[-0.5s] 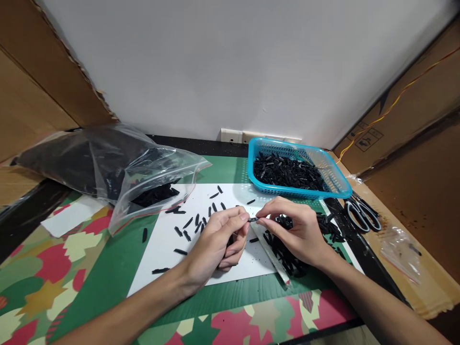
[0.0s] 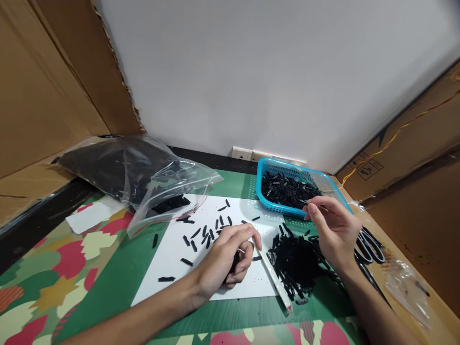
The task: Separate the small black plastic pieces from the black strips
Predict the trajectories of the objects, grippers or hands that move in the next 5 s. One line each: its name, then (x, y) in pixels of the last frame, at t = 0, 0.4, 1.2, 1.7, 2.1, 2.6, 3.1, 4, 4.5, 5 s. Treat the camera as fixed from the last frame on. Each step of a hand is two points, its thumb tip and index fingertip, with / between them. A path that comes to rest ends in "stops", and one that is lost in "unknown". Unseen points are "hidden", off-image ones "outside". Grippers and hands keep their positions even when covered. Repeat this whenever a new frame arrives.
bunch of short black strips: (236, 261) (232, 263) (224, 252) hidden hidden hidden hidden (223, 258) (226, 259) (228, 260)
short black strip with plastic piece: hidden hidden (236, 266) (260, 237) (260, 234) (259, 235) (261, 236) hidden hidden hidden
left hand: (255, 227)/(258, 247) (245, 217)/(256, 228) (239, 212)/(246, 221) (261, 230)/(248, 252) (262, 226)/(249, 247) (261, 225)/(246, 248) (263, 229)/(250, 251) (230, 212)/(244, 227) (230, 210)/(249, 226) (251, 223)/(250, 242)
right hand: (309, 206)/(308, 205) (301, 205)/(303, 197) (250, 268)/(244, 270) (267, 238)/(267, 244) (266, 238)/(263, 238) (262, 247)/(260, 239) (268, 239)/(264, 244) (268, 254)/(264, 250) (239, 318)/(237, 316) unknown

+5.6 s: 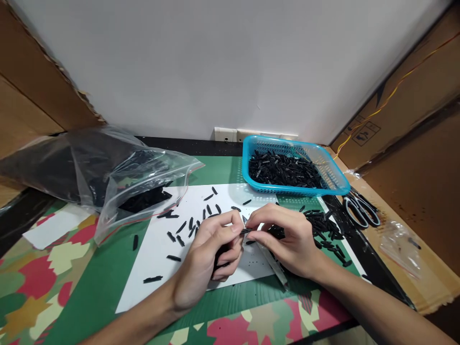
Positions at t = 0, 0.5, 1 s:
bunch of short black strips: (219, 255) (218, 254) (199, 230)
short black strip with plastic piece: (247, 231) (245, 227) (216, 195)
left hand: (243, 221)/(235, 242) (242, 218)/(235, 240) (215, 193)/(206, 210)
right hand: (249, 234)/(248, 232) (251, 232)/(249, 231) (232, 261)/(226, 262)

